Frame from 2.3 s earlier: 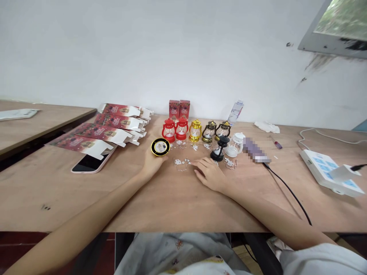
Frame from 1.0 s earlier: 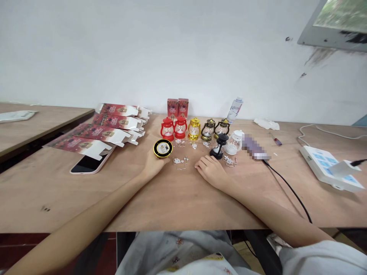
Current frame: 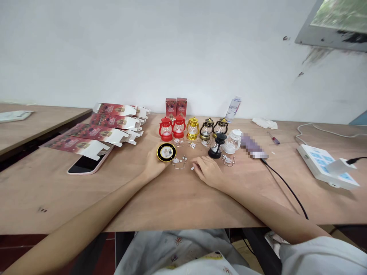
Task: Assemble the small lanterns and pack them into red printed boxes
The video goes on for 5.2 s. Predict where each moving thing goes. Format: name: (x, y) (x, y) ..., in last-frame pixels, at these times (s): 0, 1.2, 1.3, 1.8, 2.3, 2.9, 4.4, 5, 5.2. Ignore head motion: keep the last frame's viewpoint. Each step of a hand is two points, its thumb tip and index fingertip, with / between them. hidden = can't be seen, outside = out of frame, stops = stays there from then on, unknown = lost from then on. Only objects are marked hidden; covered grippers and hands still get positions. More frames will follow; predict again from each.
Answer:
gold mini lantern: (166, 153) (169, 157) (170, 158) (174, 162) (177, 164) (175, 161) (170, 155) (175, 160) (175, 160)
silver button battery: (186, 160) (185, 161) (184, 161) (180, 168) (180, 167) (177, 164) hidden hidden hidden
left hand: (171, 158)/(170, 146) (171, 160)/(173, 150) (171, 161)/(174, 150) (175, 164)/(177, 154) (177, 164)/(180, 156) (175, 162)/(177, 153) (172, 159)/(173, 149) (175, 163)/(178, 152) (175, 163)/(177, 152)
right hand: (195, 164)/(192, 164) (187, 162)/(188, 161) (186, 162)/(187, 162) (182, 173)/(186, 179) (184, 171)/(183, 178) (183, 169)/(177, 172) (182, 165)/(184, 165) (182, 164)/(179, 165) (180, 164)/(178, 165)

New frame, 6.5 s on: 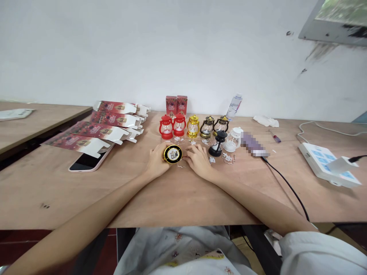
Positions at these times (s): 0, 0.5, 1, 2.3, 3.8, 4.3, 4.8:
right hand: (184, 158)/(184, 158) (187, 157)/(187, 159) (185, 159)/(187, 160) (187, 158)/(187, 159) (196, 167)/(192, 168) (198, 168)/(191, 169) (196, 162)/(188, 167)

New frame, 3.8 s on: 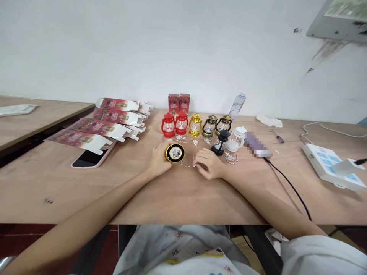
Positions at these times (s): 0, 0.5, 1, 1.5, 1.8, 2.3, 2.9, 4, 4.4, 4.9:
gold mini lantern: hidden hidden (176, 155) (181, 160) (182, 161) (176, 154) (171, 148) (169, 146) (173, 149) (174, 150)
white battery cover: hidden hidden hidden hidden hidden hidden (179, 158) hidden hidden (190, 153)
silver button battery: (194, 165) (193, 165) (190, 162) (186, 162) (184, 163) hidden hidden hidden hidden hidden
right hand: (198, 166)/(194, 167) (200, 167)/(192, 168) (198, 161)/(190, 166) (190, 166)/(188, 171) (188, 168)/(183, 169) (180, 175)/(171, 172) (192, 161)/(188, 149) (184, 165)/(176, 158) (182, 165)/(180, 162) (191, 152)/(190, 151)

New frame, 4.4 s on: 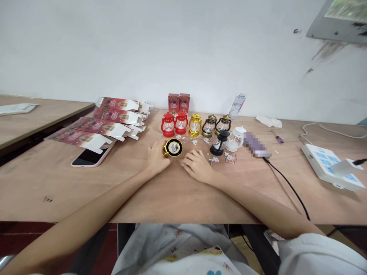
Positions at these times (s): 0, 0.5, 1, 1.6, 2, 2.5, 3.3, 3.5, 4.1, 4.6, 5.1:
gold mini lantern: (173, 148) (173, 150) (178, 156) (178, 157) (179, 158) (179, 158) (177, 158) (175, 155) (177, 158) (177, 158) (176, 154)
white battery cover: hidden (189, 152) (185, 156) (184, 157) (183, 158) (182, 160) (180, 160) (178, 156) (180, 159) (180, 159) (178, 155)
left hand: (169, 155)/(172, 143) (170, 156)/(173, 144) (173, 160)/(178, 149) (174, 160)/(179, 149) (174, 161)/(179, 151) (174, 162)/(180, 151) (174, 160)/(178, 151) (171, 155)/(174, 149) (174, 159)/(177, 152) (173, 160)/(178, 151) (171, 158)/(175, 148)
right hand: (181, 164)/(179, 162) (190, 152)/(190, 150) (187, 156)/(188, 156) (185, 161)/(190, 163) (186, 159)/(186, 158) (187, 157)/(184, 159) (184, 165)/(181, 158) (180, 167)/(178, 155) (186, 161)/(183, 161) (188, 160)/(185, 159) (196, 166)/(189, 164)

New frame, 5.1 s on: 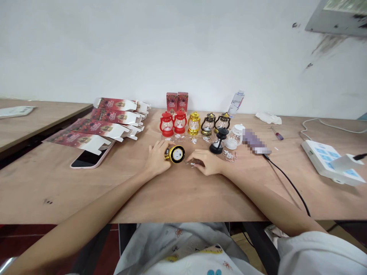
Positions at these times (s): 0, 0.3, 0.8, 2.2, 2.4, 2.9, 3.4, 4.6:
left hand: (170, 157)/(174, 148) (170, 157)/(175, 148) (170, 157)/(175, 148) (171, 161)/(177, 150) (171, 159)/(177, 150) (170, 160)/(177, 149) (170, 159)/(176, 148) (174, 149)/(179, 146)
right hand: (196, 165)/(188, 163) (194, 163)/(187, 164) (190, 162)/(185, 166) (186, 168)/(182, 169) (186, 168)/(180, 169) (187, 168)/(181, 171) (188, 164)/(186, 163) (179, 168)/(177, 163)

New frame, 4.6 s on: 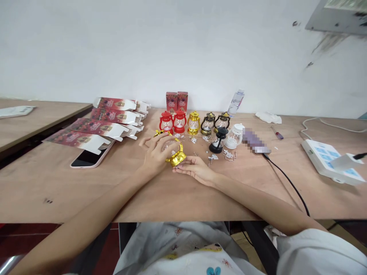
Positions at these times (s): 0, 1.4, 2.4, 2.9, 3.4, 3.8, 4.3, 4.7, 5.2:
gold mini lantern: (173, 149) (175, 153) (177, 154) (177, 154) (175, 152) (176, 153) (177, 154) stops
left hand: (173, 149)/(178, 146) (172, 154)/(176, 144) (169, 158)/(177, 146) (167, 160)/(176, 146) (166, 159)/(174, 144) (167, 160)/(176, 145) stops
right hand: (178, 168)/(176, 163) (188, 166)/(183, 169) stops

